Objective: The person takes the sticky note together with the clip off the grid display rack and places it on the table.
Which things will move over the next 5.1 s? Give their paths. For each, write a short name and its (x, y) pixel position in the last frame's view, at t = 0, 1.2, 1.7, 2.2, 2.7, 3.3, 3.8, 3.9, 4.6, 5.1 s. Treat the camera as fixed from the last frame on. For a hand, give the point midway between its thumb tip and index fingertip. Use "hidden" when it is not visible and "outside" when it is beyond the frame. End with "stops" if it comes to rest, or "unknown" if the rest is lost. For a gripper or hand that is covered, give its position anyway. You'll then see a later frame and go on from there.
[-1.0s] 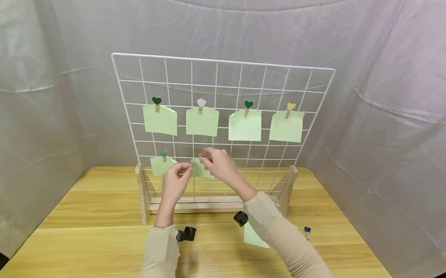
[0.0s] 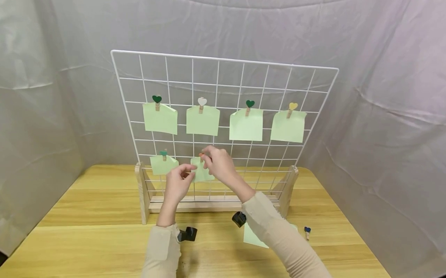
light green sticky note: (202, 170) (204, 171) (205, 173) (207, 178) (208, 182) (210, 187) (210, 191) (211, 192) (214, 199) (216, 204)
orange heart wooden clip: (202, 157) (206, 156) (211, 159) (218, 166) (224, 172) (228, 180) (231, 187) (232, 188) (236, 197) (238, 201)
left hand: (197, 170) (196, 172) (198, 175) (199, 180) (200, 185) (202, 190) (203, 194) (204, 195) (207, 202) (209, 206)
right hand: (203, 154) (209, 153) (215, 157) (219, 163) (224, 169) (229, 177) (233, 184) (234, 186) (238, 193) (239, 199)

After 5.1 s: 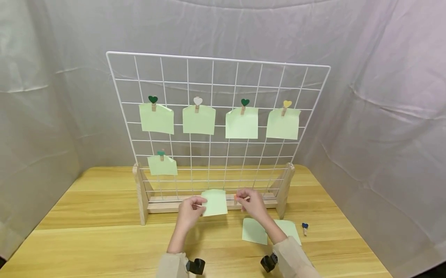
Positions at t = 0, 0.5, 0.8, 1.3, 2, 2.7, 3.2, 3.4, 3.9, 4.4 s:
light green sticky note: (214, 202) (216, 206) (218, 209) (224, 214) (227, 222) (225, 225) stops
orange heart wooden clip: (236, 199) (239, 206) (240, 211) (242, 221) (240, 229) stops
left hand: (207, 205) (210, 209) (211, 211) (216, 216) (219, 221) (216, 220) (214, 216) (211, 214) (206, 207) (200, 202)
right hand: (237, 198) (239, 203) (240, 207) (242, 215) (240, 224) (239, 223) (234, 218) (232, 215) (224, 208) (214, 202)

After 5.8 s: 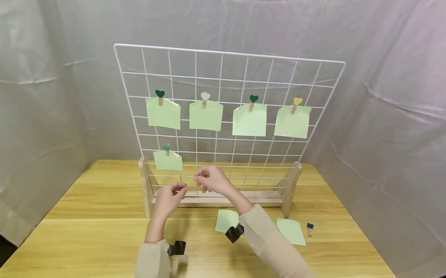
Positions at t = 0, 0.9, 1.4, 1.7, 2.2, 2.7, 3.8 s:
left hand: (188, 187) (178, 176) (174, 171) (170, 167) (159, 162) (159, 160) (162, 163)
right hand: (195, 178) (182, 168) (178, 162) (174, 156) (168, 147) stops

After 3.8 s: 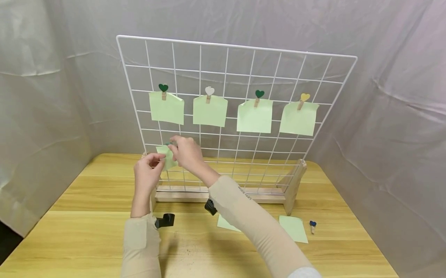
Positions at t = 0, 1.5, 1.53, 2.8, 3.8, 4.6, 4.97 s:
light green sticky note: (168, 158) (168, 160) (168, 160) (175, 172) (181, 182) (185, 188) (188, 191)
teal heart wooden clip: (172, 144) (171, 145) (171, 145) (188, 159) (199, 170) (204, 178) (207, 185)
left hand: (165, 159) (162, 162) (162, 162) (167, 175) (172, 183) (177, 189) (179, 192)
right hand: (170, 142) (171, 145) (171, 144) (189, 156) (200, 167) (206, 176) (209, 182)

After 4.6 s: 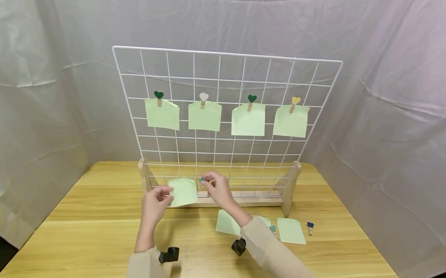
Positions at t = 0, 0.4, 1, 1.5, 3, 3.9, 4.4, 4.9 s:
light green sticky note: (183, 192) (185, 195) (193, 201) (196, 208) (198, 220) stops
teal heart wooden clip: (201, 182) (204, 188) (209, 200) (213, 210) (214, 221) stops
left hand: (174, 193) (177, 196) (184, 202) (188, 208) (191, 218) (188, 218) (188, 211) (189, 205)
right hand: (203, 180) (206, 186) (212, 197) (215, 206) (215, 216) (216, 216) (214, 213) (210, 210)

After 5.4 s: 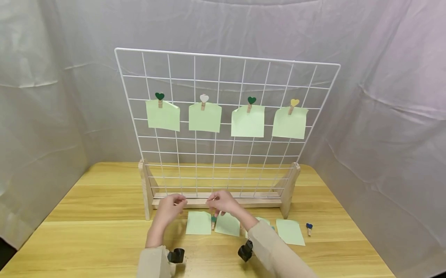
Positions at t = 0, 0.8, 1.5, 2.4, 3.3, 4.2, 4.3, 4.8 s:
left hand: (188, 200) (187, 189) (185, 177) (182, 163) (166, 143) (147, 119) (145, 119) (150, 117)
right hand: (208, 204) (202, 191) (196, 182) (190, 167) (184, 147) (173, 129) (172, 127) (171, 119)

